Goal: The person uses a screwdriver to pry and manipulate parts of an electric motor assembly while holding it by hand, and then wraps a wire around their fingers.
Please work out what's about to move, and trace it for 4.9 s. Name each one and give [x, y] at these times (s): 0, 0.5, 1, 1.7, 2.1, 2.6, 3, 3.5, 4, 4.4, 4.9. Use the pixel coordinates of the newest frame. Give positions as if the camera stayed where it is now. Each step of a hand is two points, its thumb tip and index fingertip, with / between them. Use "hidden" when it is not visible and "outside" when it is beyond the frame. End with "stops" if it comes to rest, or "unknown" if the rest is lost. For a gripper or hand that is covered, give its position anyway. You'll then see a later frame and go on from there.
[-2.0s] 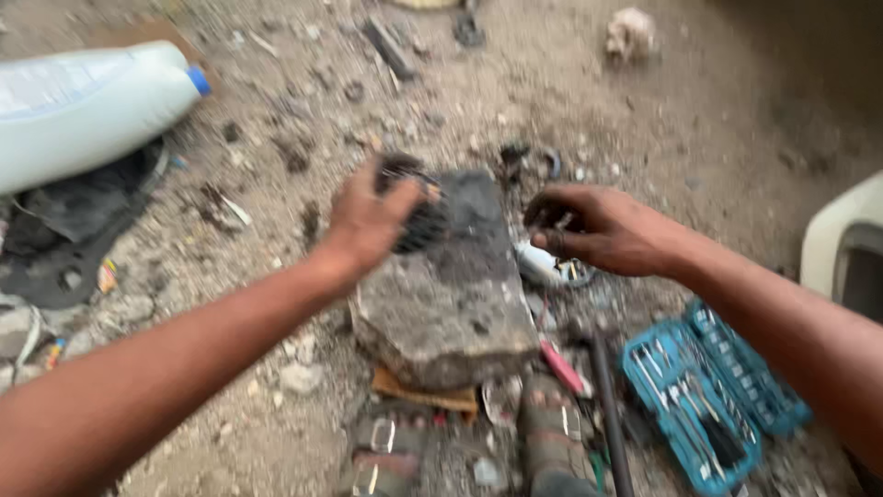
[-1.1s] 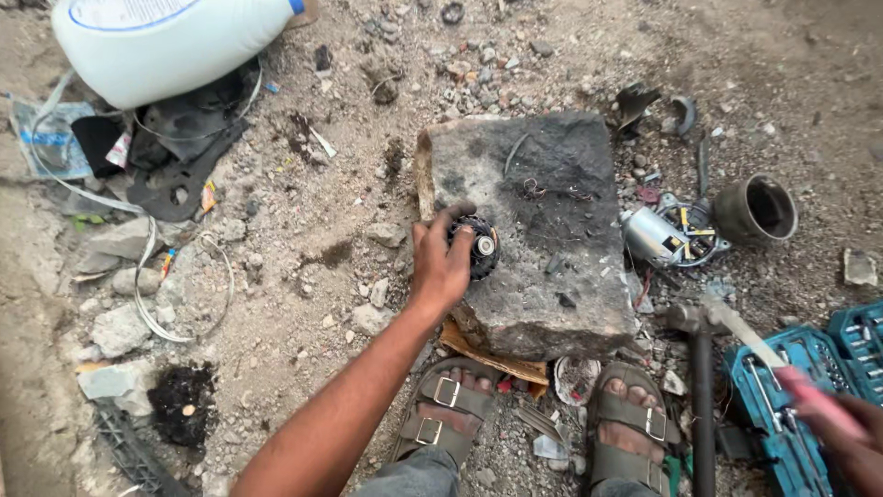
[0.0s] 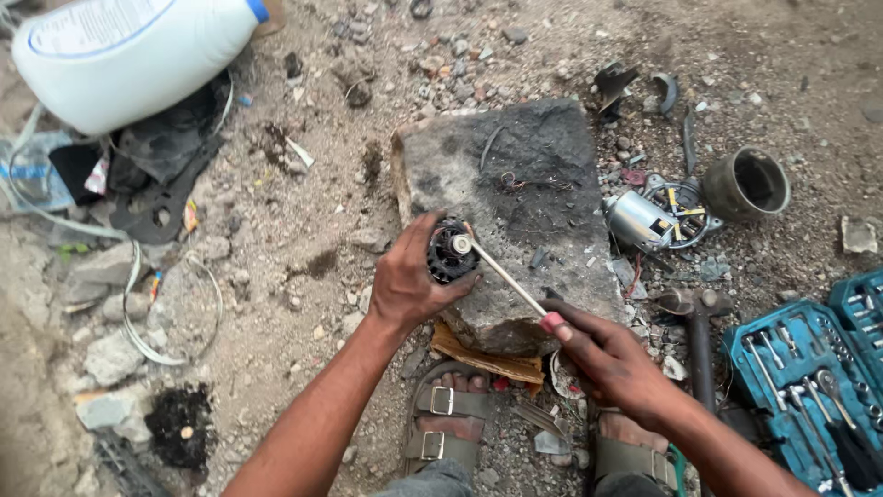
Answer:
red-handled screwdriver: [544, 315] [536, 296] [561, 314] [560, 289] [541, 312] [543, 283] [512, 320] [533, 287] [531, 236] [553, 328] [557, 327]
left hand: [479, 276]/[434, 212] [476, 275]/[431, 213] [477, 282]/[440, 211] [475, 279]/[445, 214] [475, 277]/[440, 211] [471, 275]/[438, 216] [470, 273]/[436, 212] [477, 267]/[432, 205] [468, 266]/[430, 201] [468, 281]/[437, 211] [465, 287]/[436, 216]
right hand: [555, 331]/[544, 304] [550, 316]/[539, 294] [576, 337]/[567, 311] [584, 327]/[563, 290] [545, 338]/[535, 300] [566, 306]/[545, 272] [502, 336]/[511, 335] [527, 295]/[542, 315] [537, 252]/[567, 255] [551, 347]/[571, 352] [553, 350]/[567, 331]

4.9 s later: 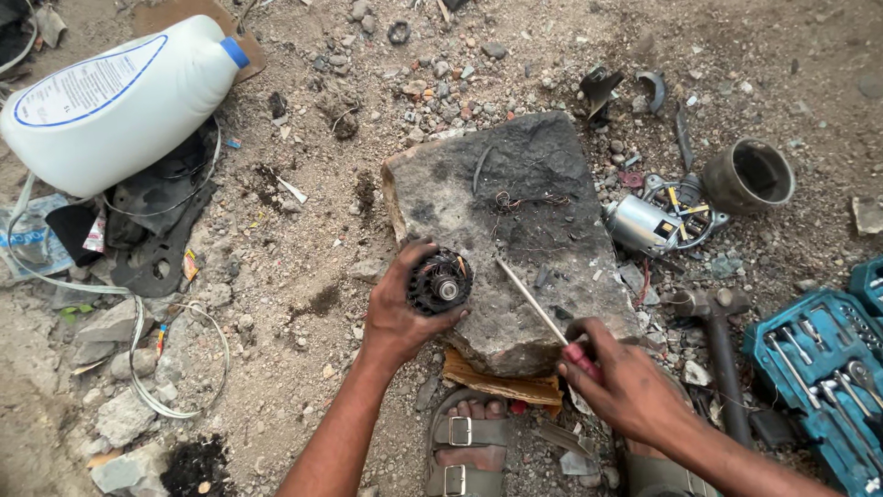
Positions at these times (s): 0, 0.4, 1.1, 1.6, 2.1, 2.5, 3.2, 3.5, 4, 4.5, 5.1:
round motor armature with copper windings: [439, 282] [440, 281] [434, 298] [456, 319] [465, 321] [474, 322] [472, 335] [465, 333] [469, 350] [465, 334] [465, 349]
red-handled screwdriver: [564, 344] [548, 317] [541, 303] [530, 305] [484, 304] stops
left hand: [467, 312]/[431, 245] [470, 314]/[430, 245] [464, 316]/[415, 264] [491, 351]/[427, 282] [497, 363]/[439, 295] [498, 360]/[457, 305] [499, 367]/[449, 311] [495, 376]/[436, 302] [495, 399]/[440, 296] [442, 371]/[473, 304] [415, 322]/[496, 328]
right hand: [563, 368]/[576, 346] [559, 362]/[540, 325] [560, 347]/[548, 303] [545, 347]/[538, 305] [499, 355]/[502, 286] [519, 343]/[509, 292] [541, 289]/[534, 292] [543, 310]/[532, 271] [526, 317]/[534, 333] [528, 341]/[525, 345] [507, 335]/[513, 329]

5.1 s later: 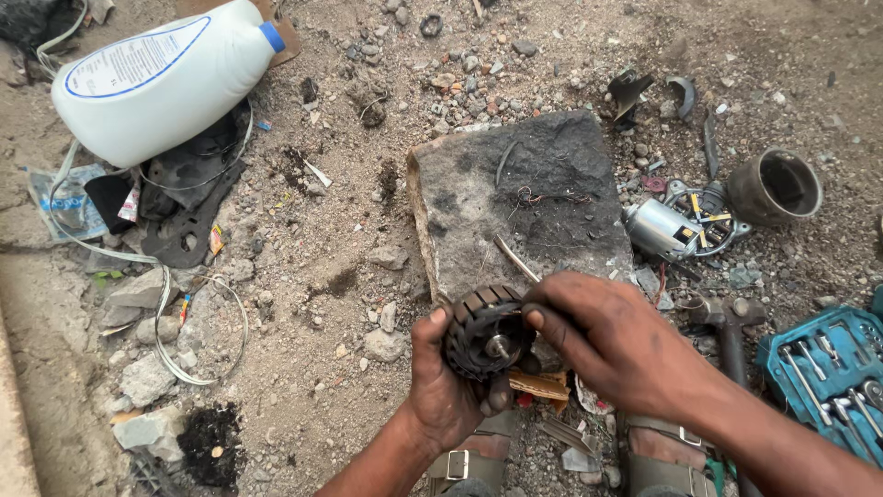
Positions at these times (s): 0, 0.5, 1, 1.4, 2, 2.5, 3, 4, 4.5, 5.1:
round motor armature with copper windings: [487, 333] [493, 328] [508, 331] [503, 333] [507, 327] [509, 329] [506, 322] [493, 291] [490, 291] [486, 289]
red-handled screwdriver: [524, 269] [524, 269] [524, 269] [524, 269] [524, 269] [524, 269] [524, 269] [559, 299] [594, 344] [571, 329]
left hand: [439, 303]/[518, 315] [442, 288]/[525, 320] [462, 304]/[531, 336] [476, 321]/[509, 328] [542, 380]/[484, 270] [540, 380]/[483, 273] [544, 362]/[485, 273] [520, 316]/[472, 267] [523, 318]/[473, 260] [522, 314]/[470, 258]
right hand: [531, 320]/[536, 315] [539, 321]/[535, 319] [550, 350]/[544, 330] [548, 350]/[551, 330] [560, 339]/[555, 314] [562, 340]/[558, 324] [552, 340]/[552, 299] [583, 326]/[580, 284] [612, 374]/[587, 329] [617, 385]/[584, 341]

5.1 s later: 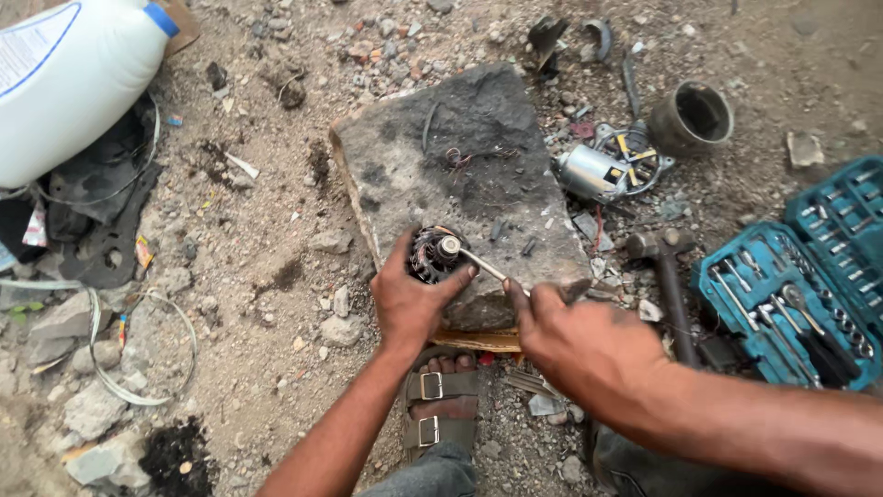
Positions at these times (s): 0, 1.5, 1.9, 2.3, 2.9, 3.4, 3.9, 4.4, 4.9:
round motor armature with copper windings: [435, 255] [426, 257] [427, 254] [427, 259] [425, 261] [408, 261] [402, 282] [379, 294] [403, 355]
red-handled screwdriver: [509, 283] [483, 287] [496, 287] [513, 289] [490, 248] [513, 261] stops
thin copper wire strand: hidden hidden hidden hidden hidden [407, 210] [347, 289] hidden hidden
left hand: [473, 275]/[415, 226] [469, 269]/[409, 231] [467, 273]/[409, 227] [458, 274]/[412, 229] [457, 291]/[410, 224] [446, 295]/[386, 214] [401, 329]/[399, 235] [366, 334]/[388, 246] [367, 355]/[388, 311]
right hand: [566, 329]/[533, 292] [516, 333]/[498, 278] [553, 321]/[494, 273] [544, 315]/[516, 262] [513, 289]/[482, 247] [457, 265]/[454, 241] [531, 188]/[519, 191] [539, 290]/[532, 253] outside/[642, 496]

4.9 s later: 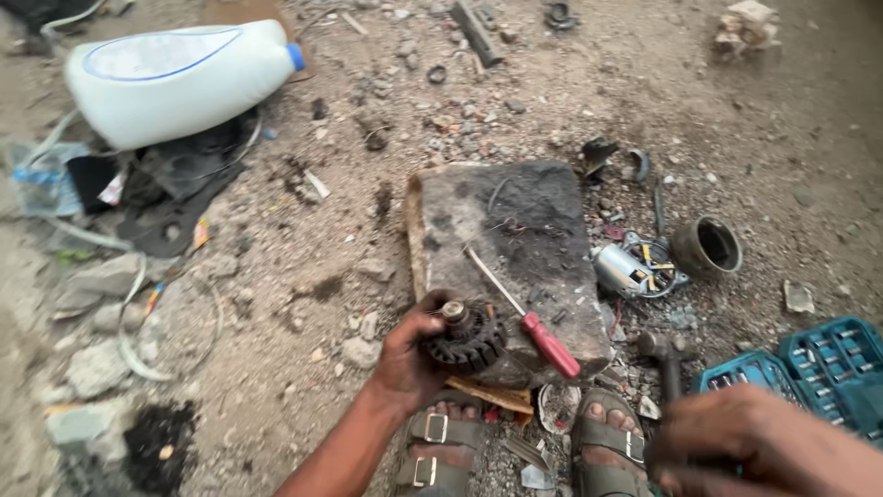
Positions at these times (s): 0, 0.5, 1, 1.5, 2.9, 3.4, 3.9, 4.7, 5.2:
round motor armature with copper windings: [465, 335] [443, 311] [520, 224] [523, 165] [474, 58] [634, 48] [538, 41] [601, 197] [652, 108]
thin copper wire strand: hidden hidden hidden [643, 210] hidden [675, 172] [706, 174] [767, 178] [708, 253]
left hand: [441, 325]/[456, 301] [441, 289]/[428, 271] [553, 237]/[576, 112] [553, 200]/[581, 70] [508, 9]/outside [748, 5]/outside outside [659, 261]/[721, 71] [755, 70]/outside
right hand: [678, 472]/[669, 439] outside [624, 277]/[617, 141] [714, 228]/[666, 223] [799, 344]/[752, 319] [706, 187]/[652, 206] outside [799, 176]/[746, 178] [711, 306]/[689, 329]

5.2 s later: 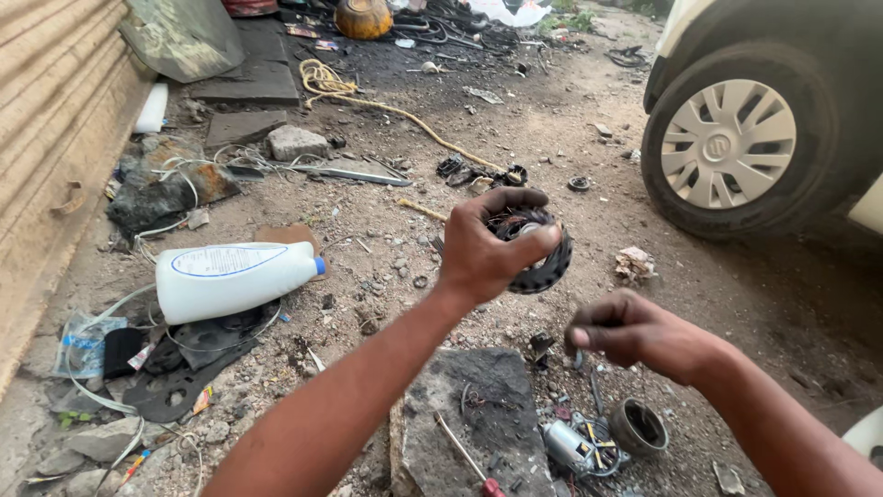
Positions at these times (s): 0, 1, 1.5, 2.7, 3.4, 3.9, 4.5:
round motor armature with copper windings: [530, 248] [509, 230] [511, 218] [513, 240] [521, 274] [502, 229] [508, 230]
thin copper wire strand: [567, 309] [561, 273] [557, 255] [547, 279] [574, 322] [594, 353] [550, 261]
left hand: [549, 234]/[538, 199] [520, 199]/[524, 189] [530, 209]/[519, 178] [533, 225]/[520, 196] [537, 266]/[538, 236] [504, 204]/[506, 187] [519, 214]/[519, 196]
right hand: [580, 342]/[580, 366] [613, 357]/[578, 336] [582, 286]/[559, 279] [553, 288]/[538, 305] [667, 210]/[652, 224] [606, 352]/[591, 354] [561, 268]/[556, 286]

